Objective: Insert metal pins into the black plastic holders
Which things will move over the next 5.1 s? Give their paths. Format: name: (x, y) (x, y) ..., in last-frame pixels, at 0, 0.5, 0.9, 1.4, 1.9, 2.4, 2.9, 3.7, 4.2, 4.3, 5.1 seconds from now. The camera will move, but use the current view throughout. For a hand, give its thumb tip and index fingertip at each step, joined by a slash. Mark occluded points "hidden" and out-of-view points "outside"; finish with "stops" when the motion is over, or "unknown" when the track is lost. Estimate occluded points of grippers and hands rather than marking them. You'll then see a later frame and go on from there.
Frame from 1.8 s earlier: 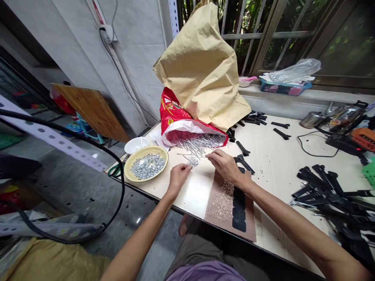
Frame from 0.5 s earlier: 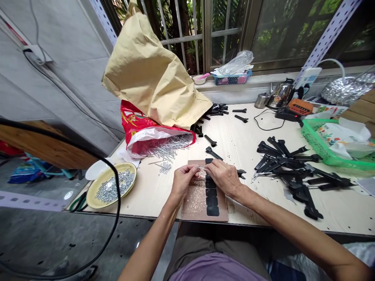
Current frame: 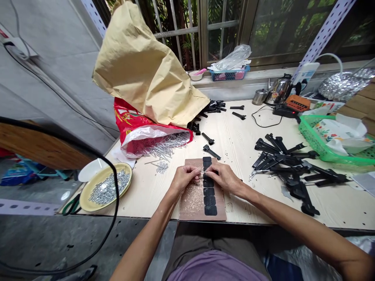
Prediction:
black plastic holder with metal pin: (236, 179) (240, 162) (238, 174) (239, 167) (241, 176) (244, 171) (249, 170) hidden hidden hidden hidden
black plastic holder: (211, 152) (211, 152) (211, 152) (211, 152) (211, 152) (211, 152) (211, 152) (201, 133) (184, 148) (185, 147) hidden
left hand: (202, 170)/(201, 173) (194, 163)/(196, 164) (192, 164)/(193, 162) (192, 163)/(194, 161) (192, 164)/(194, 162) (191, 164)/(194, 162) (191, 164)/(194, 162) (194, 156)/(198, 158) (190, 145)/(190, 144) (192, 144)/(192, 143) (185, 140)/(184, 139)
right hand: (208, 172)/(207, 175) (215, 168)/(214, 170) (215, 177)/(213, 183) (215, 178)/(214, 182) (216, 179)/(215, 183) (218, 180)/(217, 183) (226, 178)/(226, 180) (204, 140)/(206, 142) (210, 137)/(207, 140) (206, 141)/(204, 143) (194, 136)/(194, 137)

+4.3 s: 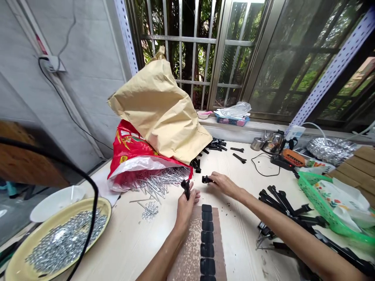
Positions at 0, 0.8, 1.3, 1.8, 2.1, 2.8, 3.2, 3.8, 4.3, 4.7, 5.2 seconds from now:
black plastic holder: hidden hidden (196, 161) (207, 170) (206, 181) hidden hidden hidden hidden hidden hidden
bunch of black plastic holders: hidden (180, 184) (185, 182) (184, 183) (189, 184) (188, 191) (177, 208) (148, 229) (124, 240) (135, 234) (140, 235)
thin metal pin: hidden hidden hidden hidden hidden hidden hidden hidden hidden (149, 192) (147, 215)
left hand: (197, 189)/(195, 185) (190, 182)/(187, 179) (192, 187)/(190, 185) (193, 185)/(193, 187) (198, 188)/(197, 185) (200, 210)/(199, 188) (193, 218)/(186, 200) (160, 236)/(151, 220) (138, 249)/(131, 232) (145, 244)/(140, 226) (147, 250)/(144, 227)
right hand: (210, 185)/(207, 186) (197, 176)/(197, 176) (196, 162)/(196, 157) (211, 175)/(210, 170) (208, 185)/(211, 172) (193, 224)/(199, 188) (188, 246)/(204, 203) (156, 208)/(152, 203) (142, 205)/(142, 209) (146, 190)/(151, 176) (152, 216)/(147, 218)

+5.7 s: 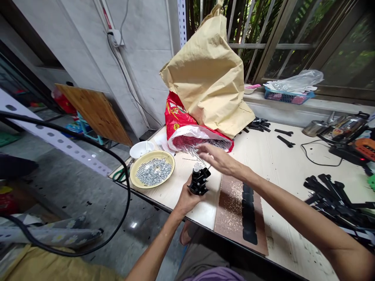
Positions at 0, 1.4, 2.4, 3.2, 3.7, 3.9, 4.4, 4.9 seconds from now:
bunch of black plastic holders: (199, 181) (199, 180) (198, 171) (192, 166) (193, 167) (195, 165) (187, 163) (189, 167)
left hand: (206, 195)/(202, 180) (206, 191)/(201, 178) (208, 182)/(205, 177) (202, 177)/(196, 167) (205, 174)/(201, 170) (208, 174)/(204, 168) (198, 172)/(194, 171) (198, 175)/(196, 172)
right hand: (201, 156)/(194, 151) (205, 156)/(205, 157) (212, 145)/(213, 138) (203, 158)/(204, 161) (212, 148)/(212, 136) (208, 156)/(206, 148) (204, 155)/(205, 158) (211, 142)/(210, 135)

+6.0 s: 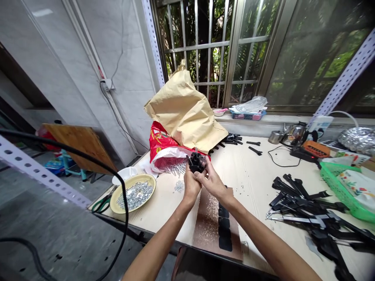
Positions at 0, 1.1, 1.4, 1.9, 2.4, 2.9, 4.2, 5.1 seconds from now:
bunch of black plastic holders: (196, 163) (211, 168) (213, 176) (229, 180) (228, 184) (211, 170) (213, 149) (223, 150)
left hand: (212, 170)/(203, 160) (213, 172)/(213, 167) (221, 183)/(219, 168) (238, 186)/(232, 172) (253, 206)/(242, 184) (228, 180)/(219, 171) (220, 156)/(217, 151) (229, 157)/(226, 151)
right hand: (198, 173)/(206, 153) (215, 171)/(215, 166) (216, 186)/(219, 168) (239, 187)/(228, 173) (225, 207)/(229, 169) (259, 203)/(249, 182) (239, 158)/(239, 152) (245, 156)/(242, 156)

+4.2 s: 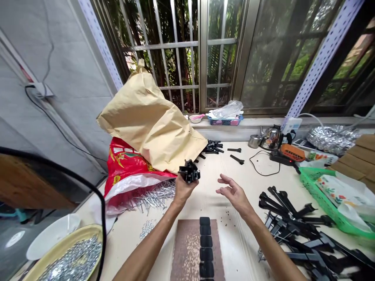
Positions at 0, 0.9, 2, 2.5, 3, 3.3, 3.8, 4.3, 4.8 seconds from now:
bunch of black plastic holders: (189, 172) (202, 171) (211, 198) stops
black plastic holder with metal pin: hidden hidden hidden (211, 251) (191, 263) (222, 271) outside outside (250, 273)
left hand: (198, 181)/(195, 175) (210, 180)/(206, 172) (228, 260)/(245, 249) (140, 250)/(142, 242) (158, 252)/(160, 251) (169, 255)/(170, 252) (170, 266)/(172, 262) (185, 264)/(186, 264) (193, 260)/(193, 260)
right hand: (221, 186)/(220, 174) (228, 180)/(225, 178) unknown

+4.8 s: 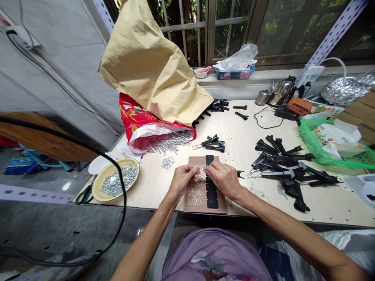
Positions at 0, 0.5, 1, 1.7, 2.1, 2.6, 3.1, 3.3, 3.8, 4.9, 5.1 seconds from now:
black plastic holder with metal pin: (238, 173) (240, 180) (240, 179) (239, 159) (237, 169) (238, 160) (249, 162) hidden hidden hidden hidden
black plastic holder with metal pin: hidden hidden hidden hidden hidden hidden hidden hidden (206, 145) (224, 157) (226, 159)
left hand: (200, 168)/(199, 171) (204, 169)/(203, 172) (204, 169)/(203, 173) (198, 165)/(195, 158) (197, 165)/(194, 159) (196, 165)/(194, 159) (196, 165)/(195, 159) (196, 165)/(195, 159) (166, 164)/(168, 163) (187, 155)/(188, 158) (188, 156)/(189, 158)
right hand: (207, 170)/(206, 172) (209, 172)/(208, 173) (209, 173)/(206, 172) (216, 164)/(214, 166) (215, 171)/(214, 173) (214, 170)/(213, 172) (223, 163)/(221, 164) (236, 160)/(237, 162) (200, 147)/(199, 148) (198, 157)/(195, 157) (199, 158)/(197, 158)

